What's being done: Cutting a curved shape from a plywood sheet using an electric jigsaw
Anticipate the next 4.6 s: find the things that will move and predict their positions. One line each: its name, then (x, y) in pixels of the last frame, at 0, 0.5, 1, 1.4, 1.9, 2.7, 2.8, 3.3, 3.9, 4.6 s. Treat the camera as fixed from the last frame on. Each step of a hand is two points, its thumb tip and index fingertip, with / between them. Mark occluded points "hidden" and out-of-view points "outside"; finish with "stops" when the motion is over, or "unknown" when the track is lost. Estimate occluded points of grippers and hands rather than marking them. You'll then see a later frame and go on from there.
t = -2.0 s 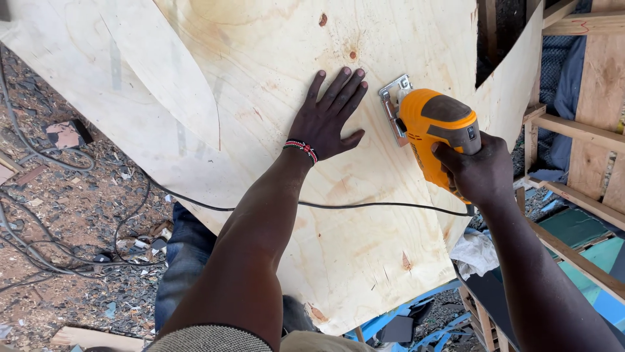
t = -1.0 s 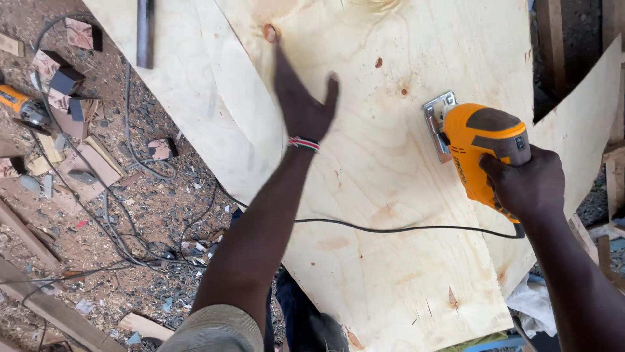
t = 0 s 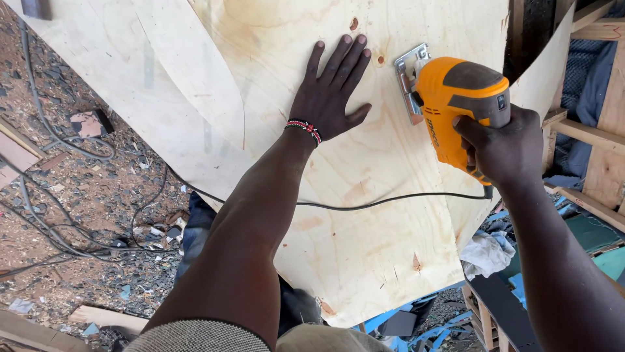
orange electric jigsaw: (457, 108) (458, 93) (453, 72) (454, 55) (451, 37) (440, 6) (439, 0) outside (455, 50) (440, 12)
right hand: (459, 121)/(471, 138) (458, 108)/(473, 125) (453, 86)/(465, 102) (453, 68)/(465, 84) (454, 47)/(464, 63) (447, 2)/(456, 22) outside/(458, 9) outside (457, 69)/(472, 79) (442, 28)/(452, 43)

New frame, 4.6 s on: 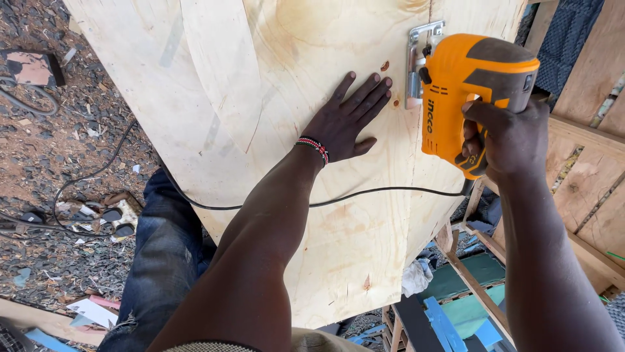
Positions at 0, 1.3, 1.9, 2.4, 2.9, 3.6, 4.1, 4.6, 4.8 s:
orange electric jigsaw: (471, 93) (485, 23) (491, 12) outside outside outside outside outside outside
right hand: (468, 106)/(474, 121) (484, 44)/(491, 72) (565, 5)/(499, 21) outside/(499, 7) (485, 3)/(494, 37) outside/(498, 6) outside outside outside

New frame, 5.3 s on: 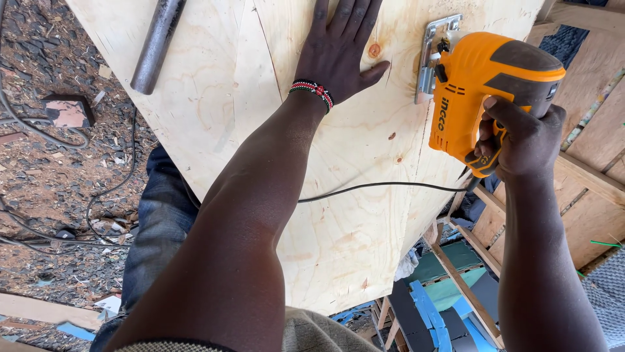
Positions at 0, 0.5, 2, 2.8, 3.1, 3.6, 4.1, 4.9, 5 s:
orange electric jigsaw: (486, 92) (487, 88) (486, 79) (489, 71) (492, 57) (498, 45) (501, 39) (502, 34) (502, 33)
right hand: (490, 101)/(491, 118) (550, 81)/(488, 101) (574, 63)/(488, 100) (579, 50)/(494, 94) (588, 32)/(496, 84) (599, 14)/(503, 53) (592, 13)/(497, 58) (592, 8)/(499, 49) (591, 5)/(498, 50)

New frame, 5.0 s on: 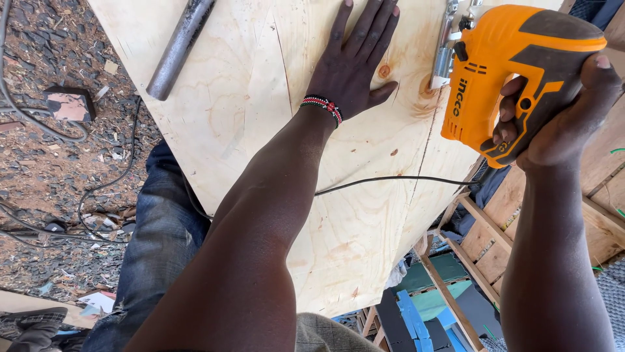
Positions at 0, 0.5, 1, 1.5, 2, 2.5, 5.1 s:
orange electric jigsaw: (511, 74) (516, 60) (524, 41) (530, 27) (538, 11) outside outside
left hand: (400, 81)/(398, 9) (400, 81)/(398, 9) (398, 81)/(397, 7) (397, 80)/(397, 5) (396, 79)/(397, 6) (397, 79)/(398, 5) (405, 31)/outside
right hand: (595, 61)/(505, 88) (617, 42)/(513, 73) outside/(527, 55) outside/(530, 45) outside/(536, 35) outside/(538, 22) outside/(554, 14)

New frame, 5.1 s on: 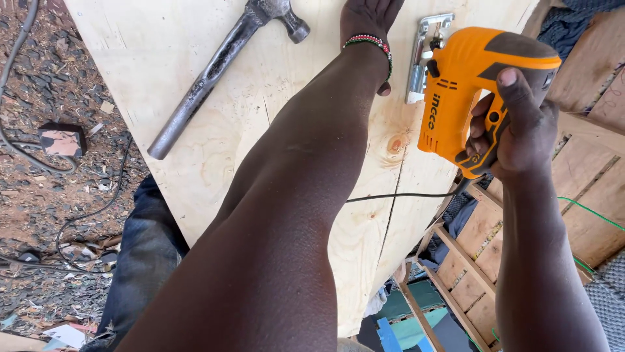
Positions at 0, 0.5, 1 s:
orange electric jigsaw: (476, 90) (487, 62) (492, 55)
left hand: (377, 94)/outside (386, 97)/outside (299, 29)/outside
right hand: (508, 71)/(479, 111) (525, 34)/(496, 74) (536, 25)/(502, 65)

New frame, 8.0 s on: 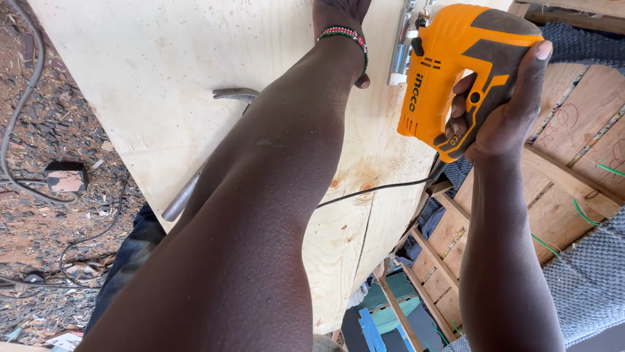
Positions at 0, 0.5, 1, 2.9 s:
orange electric jigsaw: (461, 72) (462, 73) (465, 67) (479, 29)
right hand: (548, 55)/(461, 83) (475, 60)/(465, 92) (482, 53)/(470, 86) (502, 4)/(478, 49)

